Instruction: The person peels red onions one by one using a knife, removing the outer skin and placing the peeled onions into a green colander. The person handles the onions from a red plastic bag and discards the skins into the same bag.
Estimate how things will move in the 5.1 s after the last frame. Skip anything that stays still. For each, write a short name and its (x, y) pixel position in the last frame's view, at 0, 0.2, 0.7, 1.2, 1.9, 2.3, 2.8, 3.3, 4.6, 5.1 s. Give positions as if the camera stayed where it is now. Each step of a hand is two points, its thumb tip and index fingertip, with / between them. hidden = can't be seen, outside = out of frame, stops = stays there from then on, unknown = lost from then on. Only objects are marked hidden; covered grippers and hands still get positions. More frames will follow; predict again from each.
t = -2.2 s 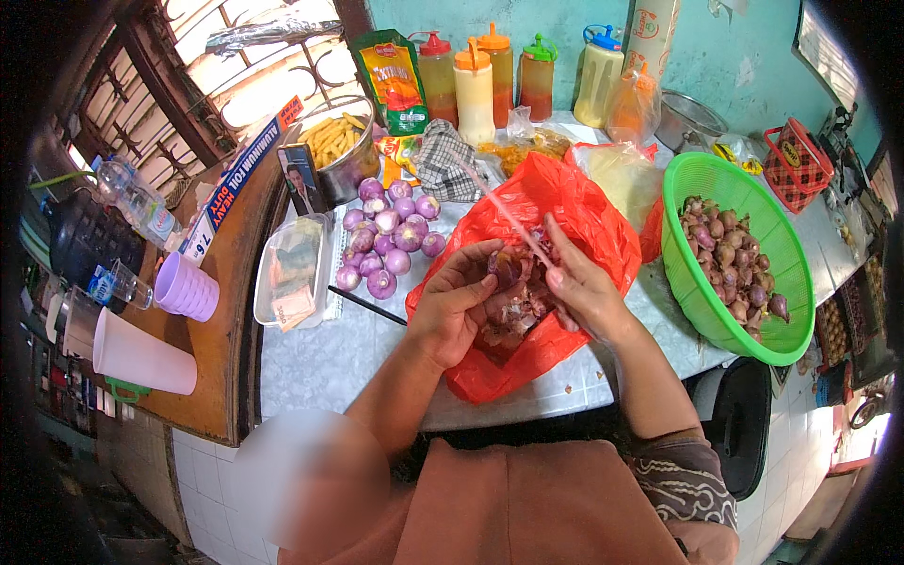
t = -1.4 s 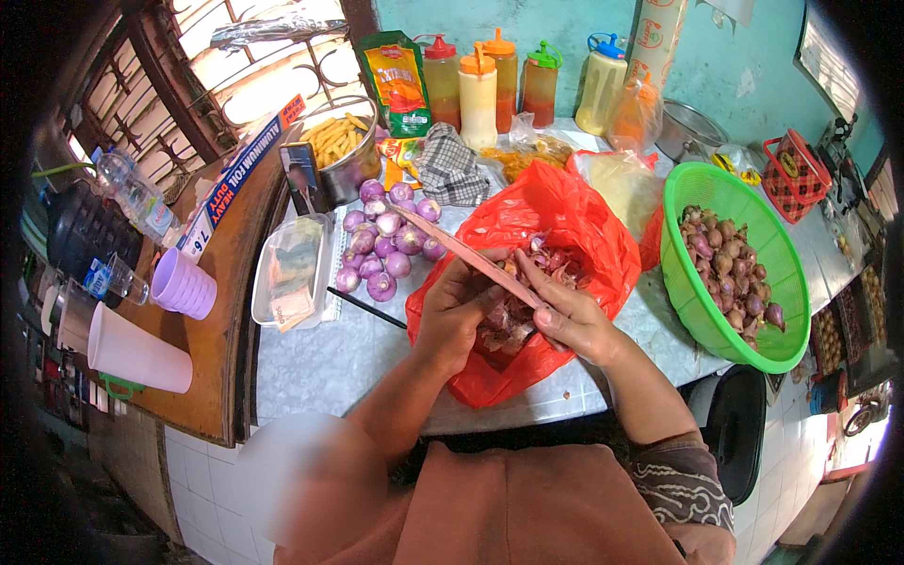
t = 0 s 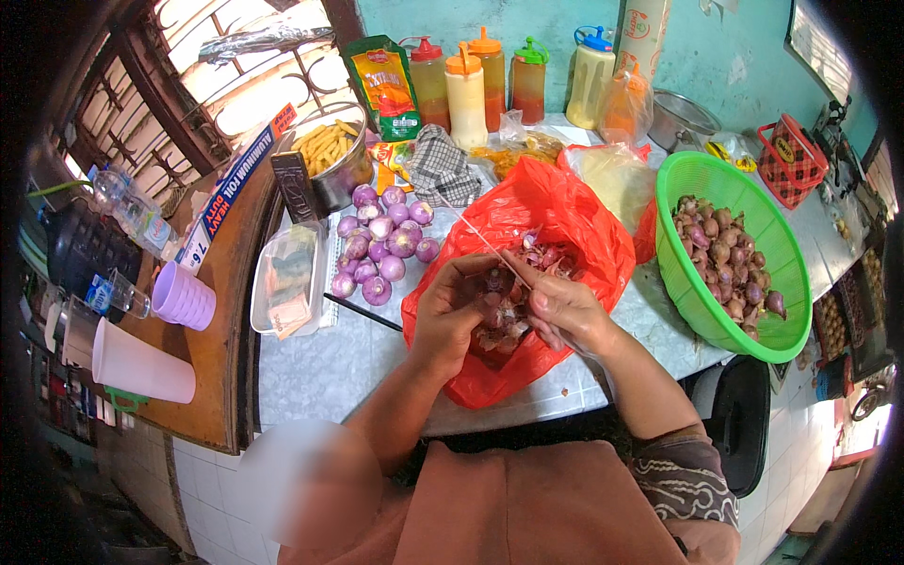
long kitchen knife: (497, 254) (497, 269) (494, 255) (491, 232) (493, 226) (507, 228) (507, 231) (503, 219) (515, 208) (466, 276)
left hand: (497, 296)/(493, 261) (493, 292)/(483, 257) (493, 297)/(483, 261) (491, 291)/(486, 258) (492, 285)/(490, 255) (487, 276)/(496, 252) (505, 290)/(500, 263) (488, 282)/(491, 250) stops
right hand: (535, 294)/(512, 258) (534, 299)/(510, 259) (534, 296)/(507, 262) (537, 292)/(510, 259) (541, 284)/(514, 257) (546, 284)/(518, 259) (543, 281)/(522, 255) (544, 270)/(524, 245) (547, 267)/(550, 222) (522, 320)/(517, 250)

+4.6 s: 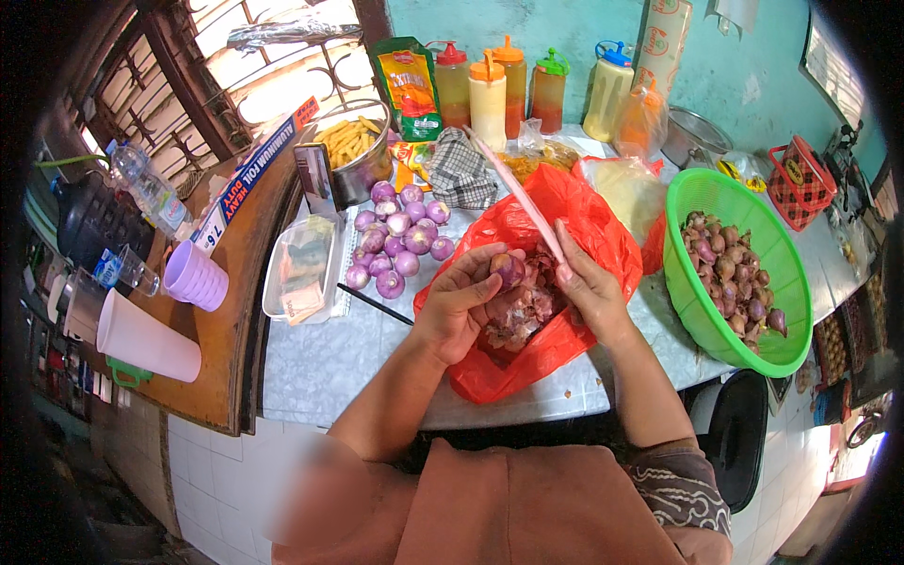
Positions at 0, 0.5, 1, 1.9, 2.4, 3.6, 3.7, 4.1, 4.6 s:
long kitchen knife: (531, 212) (480, 274) (491, 271) (522, 235) (456, 232) (549, 209) (547, 209) (488, 264) (514, 245)
small red onion: (507, 268) (502, 268) (509, 274) (517, 281) (469, 274) (516, 277) (507, 268) (513, 271) (514, 276)
left hand: (495, 275)/(501, 248) (499, 278)/(493, 255) (504, 281)/(497, 256) (513, 285)/(503, 263) (468, 269)/(461, 240) (510, 288)/(508, 252) (509, 285)/(505, 249) (505, 284)/(499, 255) (507, 278)/(504, 257)
right hand: (559, 270)/(563, 228) (532, 319)/(531, 252) (536, 316)/(526, 262) (560, 297)/(534, 264) (506, 299)/(488, 256) (570, 254)/(552, 235) (569, 265)/(551, 235) (533, 318)/(528, 253) (550, 303)/(532, 254)

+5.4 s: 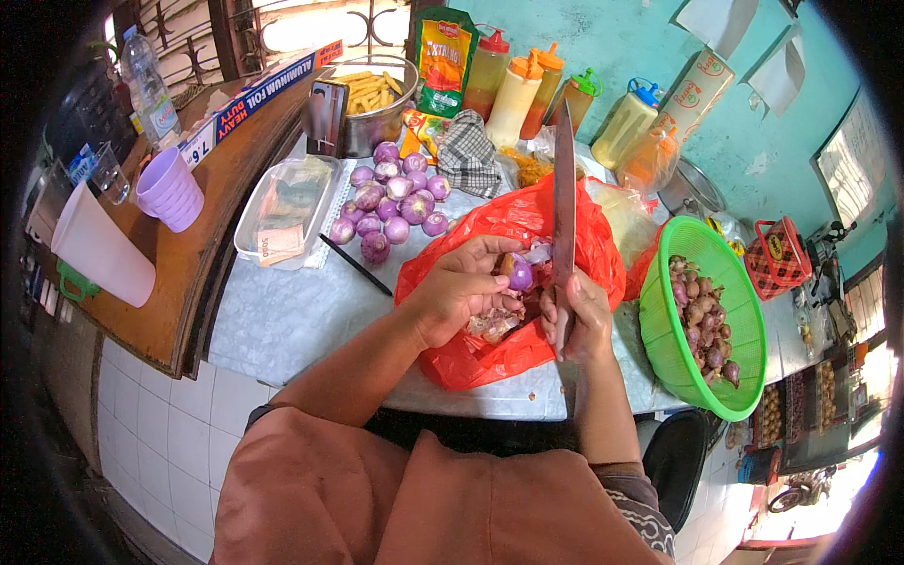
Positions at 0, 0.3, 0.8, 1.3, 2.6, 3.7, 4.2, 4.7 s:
long kitchen knife: (564, 219) (558, 222) (596, 212) (564, 204) (497, 222) (518, 213) (573, 208) (483, 224)
small red onion: (517, 273) (496, 270) (493, 262) (483, 249) hidden hidden hidden hidden
large red onion: (730, 371) (730, 371) (730, 371) (730, 371) (730, 371) (775, 364) (524, 241) (517, 226)
left hand: (511, 280)/(520, 247) (507, 269)/(518, 252) (482, 239)/(508, 244) (468, 229)/(489, 227) (682, 313)/(691, 308) (757, 369)/(772, 354) (516, 222)/(524, 217) (493, 213)/(511, 215)
right hand: (578, 273)/(546, 278) (570, 278)/(550, 248) (593, 266)/(585, 237) (569, 265)/(587, 230) (514, 274)/(534, 226) (543, 268)/(559, 229) (574, 253)/(579, 228) (528, 283)/(547, 213)

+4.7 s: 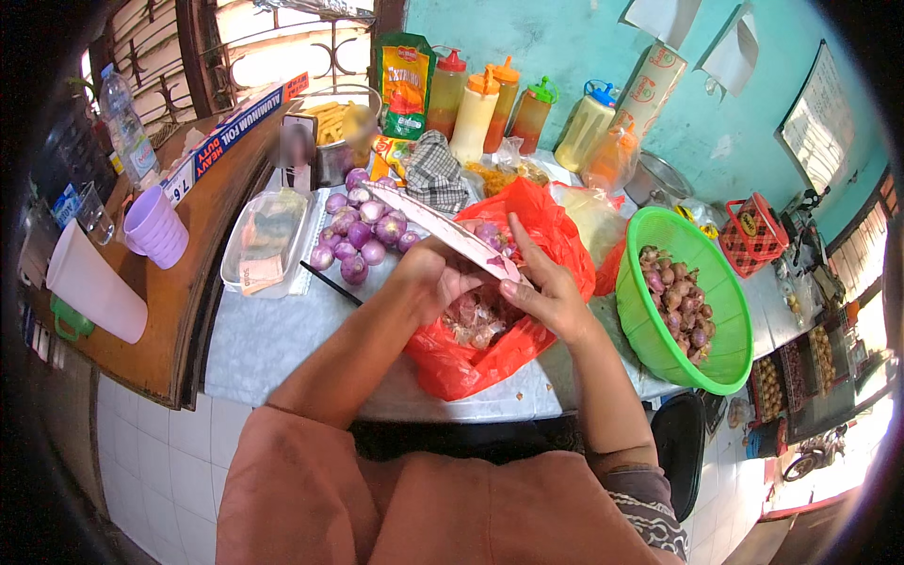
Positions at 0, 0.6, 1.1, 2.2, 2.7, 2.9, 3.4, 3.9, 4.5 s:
long kitchen knife: (455, 237) (469, 260) (502, 239) (509, 224) (509, 227) (512, 225) (561, 223) (447, 264) (505, 212)
large red onion: (487, 236) (484, 258) (481, 261) (481, 274) (485, 276) (488, 276) (499, 282) (476, 258) (487, 283)
left hand: (464, 226)/(481, 227) (476, 267)/(485, 259) (492, 277)/(488, 252) (503, 282)/(485, 255) (504, 287)/(488, 262) (507, 292)/(493, 265) (507, 303)/(511, 262) (472, 266)/(481, 246) (483, 279)/(496, 269)
right hand: (502, 288)/(514, 221) (509, 306)/(500, 247) (520, 299)/(507, 249) (526, 283)/(501, 255) (530, 281)/(505, 256) (531, 278)/(507, 255) (573, 275)/(527, 268) (498, 308)/(495, 263) (536, 263)/(512, 256)

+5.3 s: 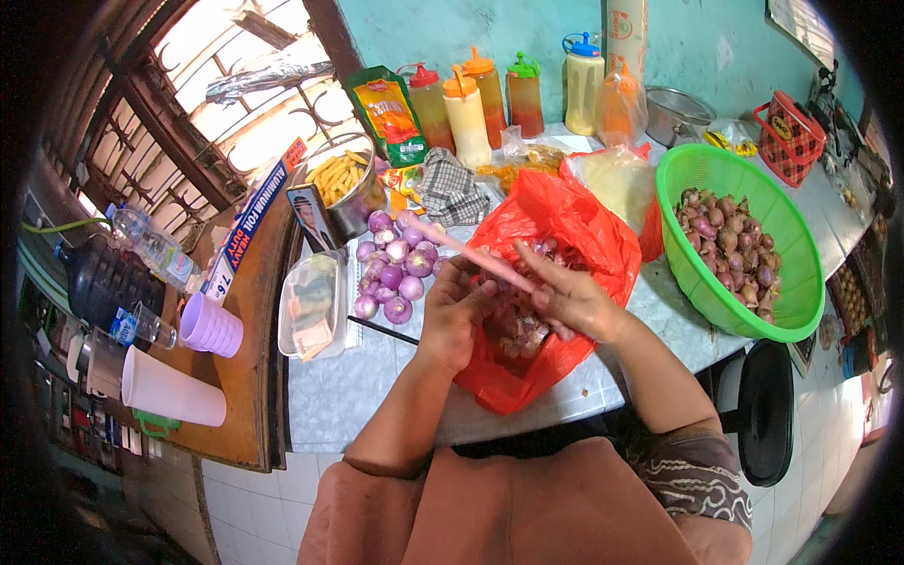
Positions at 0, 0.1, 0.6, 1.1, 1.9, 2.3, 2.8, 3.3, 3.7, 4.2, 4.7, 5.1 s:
long kitchen knife: (483, 263) (466, 273) (462, 262) (489, 270) (488, 251) (495, 238) (498, 231) (499, 226) (499, 225) (500, 219) (543, 181) (578, 168)
left hand: (493, 283)/(483, 258) (496, 284)/(486, 259) (499, 284)/(484, 256) (499, 285)/(481, 255) (503, 283)/(488, 260) (498, 285)/(489, 259) (487, 275)/(500, 260) (509, 291)/(511, 269) (491, 289)/(503, 260) (495, 287)/(491, 257) (466, 282)/(484, 262) (471, 275)/(497, 264)
right hand: (534, 296)/(525, 246) (522, 308)/(515, 254) (520, 306)/(510, 258) (531, 296)/(511, 257) (529, 293)/(514, 259) (537, 277)/(513, 261) (542, 272)/(514, 258) (543, 267)/(522, 252) (540, 272)/(519, 252) (542, 264)/(528, 238) (572, 237)/(563, 211) (592, 221)/(592, 195)

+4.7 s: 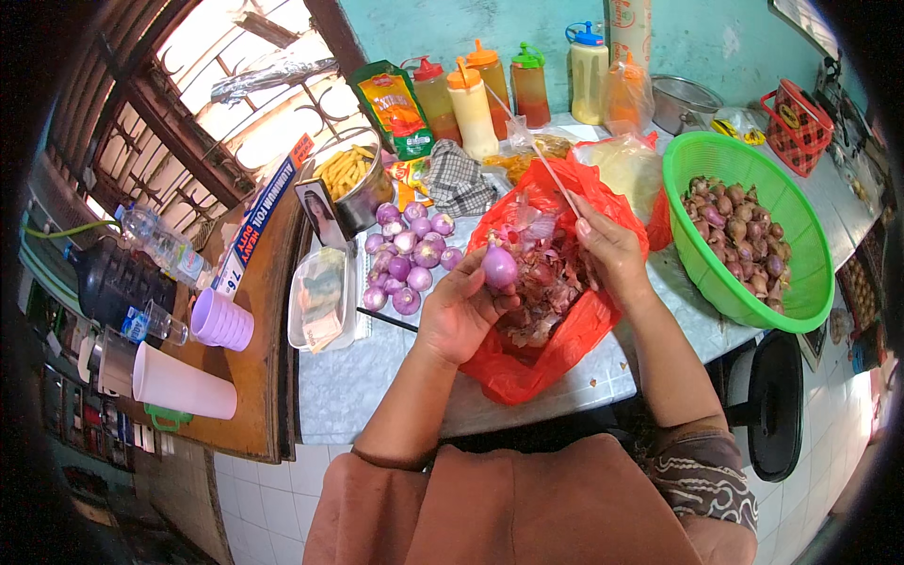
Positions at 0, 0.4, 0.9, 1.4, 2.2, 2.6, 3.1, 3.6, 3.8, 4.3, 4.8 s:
long kitchen knife: (548, 169) (583, 157) (484, 275) (524, 272) (480, 252) (486, 256) (507, 243) (505, 230) (510, 226) (580, 183) (538, 205)
large red onion: (499, 267) (503, 273) (492, 261) (505, 270) (505, 275) (501, 280) (515, 275) (519, 277) (521, 277) (577, 326) (405, 208)
left hand: (472, 271)/(490, 251) (478, 264)/(504, 253) (496, 271)/(485, 247) (500, 268)/(505, 257) (504, 274)/(512, 256) (493, 270)/(510, 258) (518, 284)/(507, 256) (520, 291)/(511, 260) (523, 289)/(515, 261) (573, 338)/(575, 305) (409, 214)/(395, 196)
right hand: (578, 225)/(570, 200) (598, 209)/(598, 183) (551, 298)/(525, 256) (546, 286)/(524, 259) (538, 297)/(524, 262) (547, 295)/(525, 263) (549, 285)/(530, 258) (542, 278)/(534, 257) (543, 271)/(536, 255) (591, 210)/(576, 214) (572, 247)/(567, 231)

